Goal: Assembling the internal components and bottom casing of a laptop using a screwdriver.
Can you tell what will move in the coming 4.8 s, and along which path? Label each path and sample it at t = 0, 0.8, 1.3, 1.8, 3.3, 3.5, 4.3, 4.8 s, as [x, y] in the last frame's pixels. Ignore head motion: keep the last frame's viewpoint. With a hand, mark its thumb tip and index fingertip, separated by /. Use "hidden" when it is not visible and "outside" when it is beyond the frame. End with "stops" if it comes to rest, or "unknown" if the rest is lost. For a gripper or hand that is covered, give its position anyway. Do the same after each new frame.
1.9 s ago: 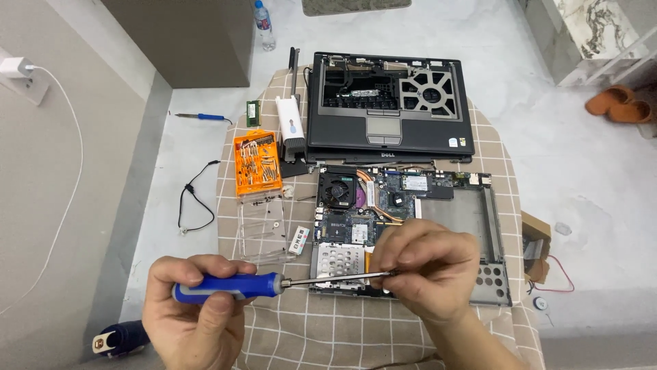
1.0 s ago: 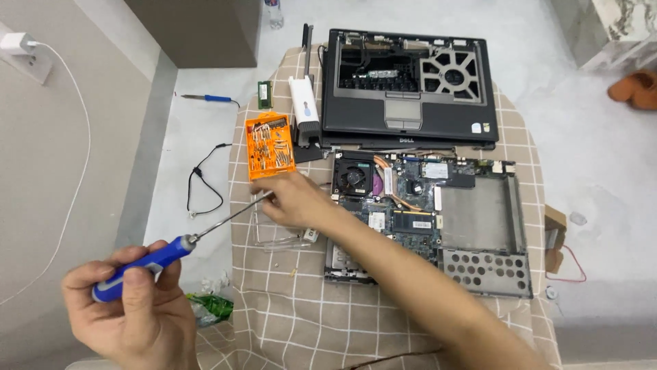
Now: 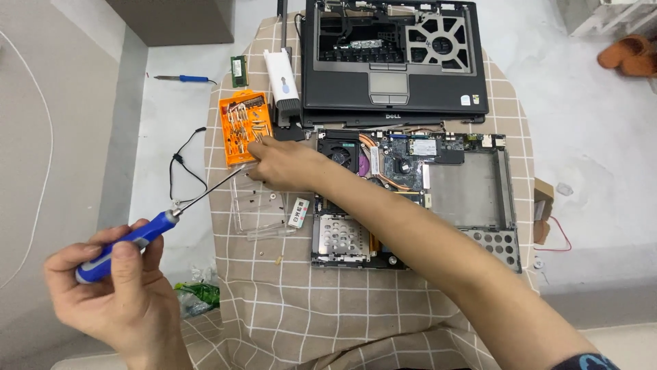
blue-handled screwdriver: [155, 227] [163, 223] [163, 223] [164, 225] [198, 218] [207, 223] [229, 262] [239, 281]
left hand: [125, 241]/[88, 247] [136, 238]/[98, 242] [136, 238]/[98, 239] [137, 240]/[101, 244] [173, 232]/[142, 232] [189, 232]/[156, 235] [332, 255]/[333, 222] [337, 253]/[334, 220]
right hand: [265, 178]/[263, 177] [269, 178]/[274, 169] [268, 175]/[266, 169] [266, 184]/[270, 179] [347, 256]/[328, 220] [361, 255]/[336, 217] [362, 263]/[352, 222] [367, 260]/[366, 219]

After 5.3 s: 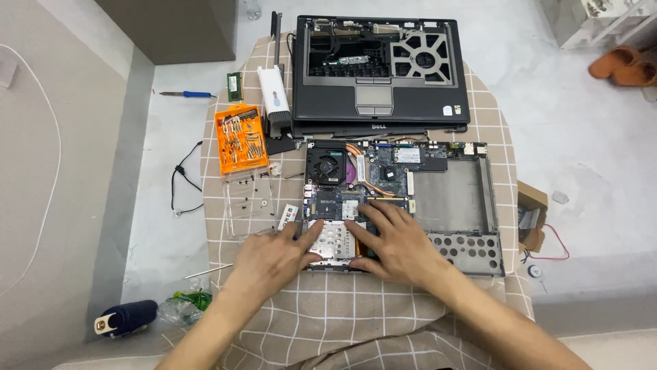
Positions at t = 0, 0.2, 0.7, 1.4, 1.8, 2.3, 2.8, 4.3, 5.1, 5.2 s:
blue-handled screwdriver: [218, 269] [210, 265] [222, 270] [296, 213] [298, 215] [306, 208] [305, 199] [316, 195] [306, 202] [308, 202]
left hand: [315, 254]/[316, 225] [312, 251]/[312, 226] [320, 252]/[321, 221] [315, 215]/[293, 198] [313, 214]/[294, 200] [318, 214]/[312, 191] [313, 204]/[314, 184] [313, 206]/[320, 193] [310, 207]/[320, 186] [307, 209]/[321, 189]
right hand: [348, 263]/[348, 223] [353, 258]/[353, 222] [353, 253]/[357, 223] [327, 257]/[329, 223] [327, 256]/[330, 222] [328, 257]/[331, 222] [345, 257]/[344, 225] [318, 242]/[323, 213] [336, 261]/[337, 224] [335, 261]/[337, 222]

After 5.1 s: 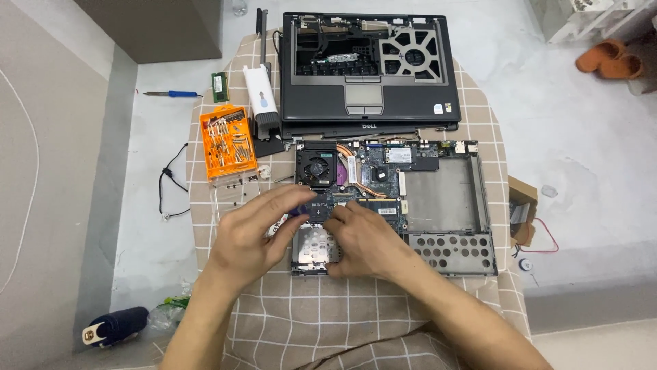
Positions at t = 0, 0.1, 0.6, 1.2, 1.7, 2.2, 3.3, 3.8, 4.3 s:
blue-handled screwdriver: [299, 210] [300, 209] [301, 218] [287, 225] [300, 219] [311, 207] [251, 214] [231, 218] [248, 198]
left hand: [302, 214]/[313, 193] [300, 216]/[314, 195] [306, 225]/[306, 190] [297, 235]/[273, 214] [304, 229]/[311, 210] [321, 215]/[313, 190] [240, 232]/[210, 232] [221, 255]/[203, 267] [253, 220]/[245, 225]
right hand: [331, 266]/[332, 228] [330, 266]/[331, 226] [326, 259]/[329, 223] [324, 262]/[330, 217] [324, 263]/[328, 219] [324, 261]/[328, 220] [333, 266]/[337, 224] [397, 231]/[413, 195] [478, 228]/[484, 190]

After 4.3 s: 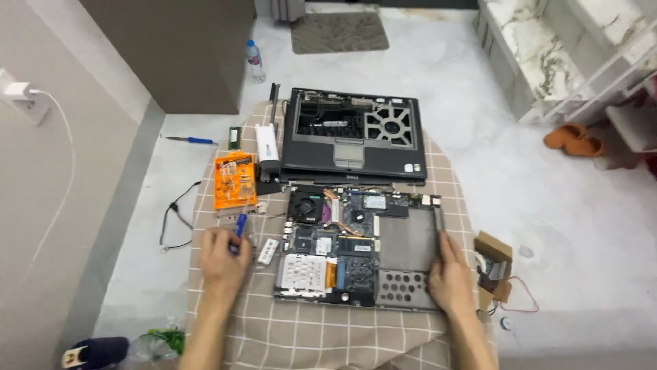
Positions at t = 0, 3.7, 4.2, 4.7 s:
green RAM stick: [234, 138] [359, 243] [450, 172] hidden
right hand: [435, 269]/[440, 236] [359, 255]/[359, 246] [441, 185]/[445, 175] [412, 165]/[425, 164]

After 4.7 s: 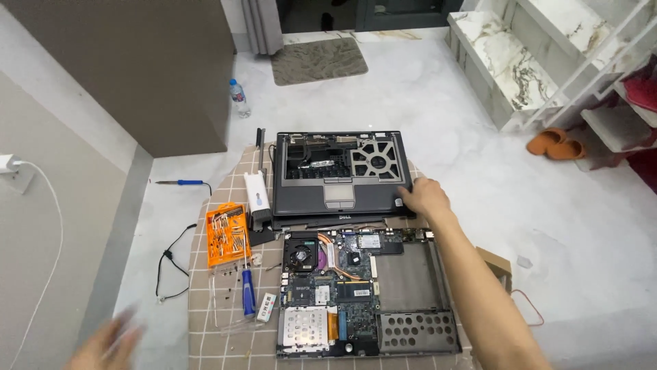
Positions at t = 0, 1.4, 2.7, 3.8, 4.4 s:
black laptop palm rest cover with touchpad: [341, 173] [360, 233] [365, 327] [362, 315] [365, 325]
laptop bottom casing with motherboard: [364, 290] [364, 290] [364, 290] [364, 290] [360, 304]
right hand: [403, 191]/[417, 188] [454, 249]/[454, 231] [468, 323]/[461, 318] [433, 301]/[451, 300] [472, 304]/[460, 299]

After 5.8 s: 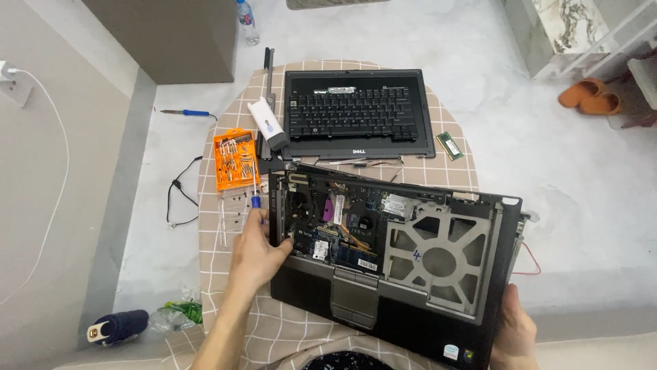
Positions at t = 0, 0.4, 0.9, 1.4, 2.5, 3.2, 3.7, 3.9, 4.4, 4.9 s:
black laptop palm rest cover with touchpad: [382, 263] [384, 264] [375, 260] [368, 240] [362, 238] [364, 252] [360, 258] [363, 257] [364, 258] [356, 263]
laptop bottom casing with motherboard: [378, 245] [380, 245] [375, 238] [370, 217] [368, 218] [372, 223] [376, 227] [375, 228] [373, 229] [370, 234]
left hand: [285, 243]/[271, 220] [287, 243]/[272, 221] [280, 230]/[257, 212] [277, 225]/[251, 209] [278, 222]/[258, 211] [277, 229]/[259, 215] [275, 226]/[258, 214] [276, 223]/[261, 214] [275, 221]/[260, 206] [272, 223]/[252, 210]
right hand: [512, 290]/[486, 278] [514, 303]/[493, 291] [495, 309]/[478, 288] [482, 226]/[492, 201] [461, 261]/[472, 267] [474, 287]/[482, 295] [455, 292]/[468, 290] [459, 289]/[466, 288] [460, 287]/[469, 297] [456, 307]/[472, 314]

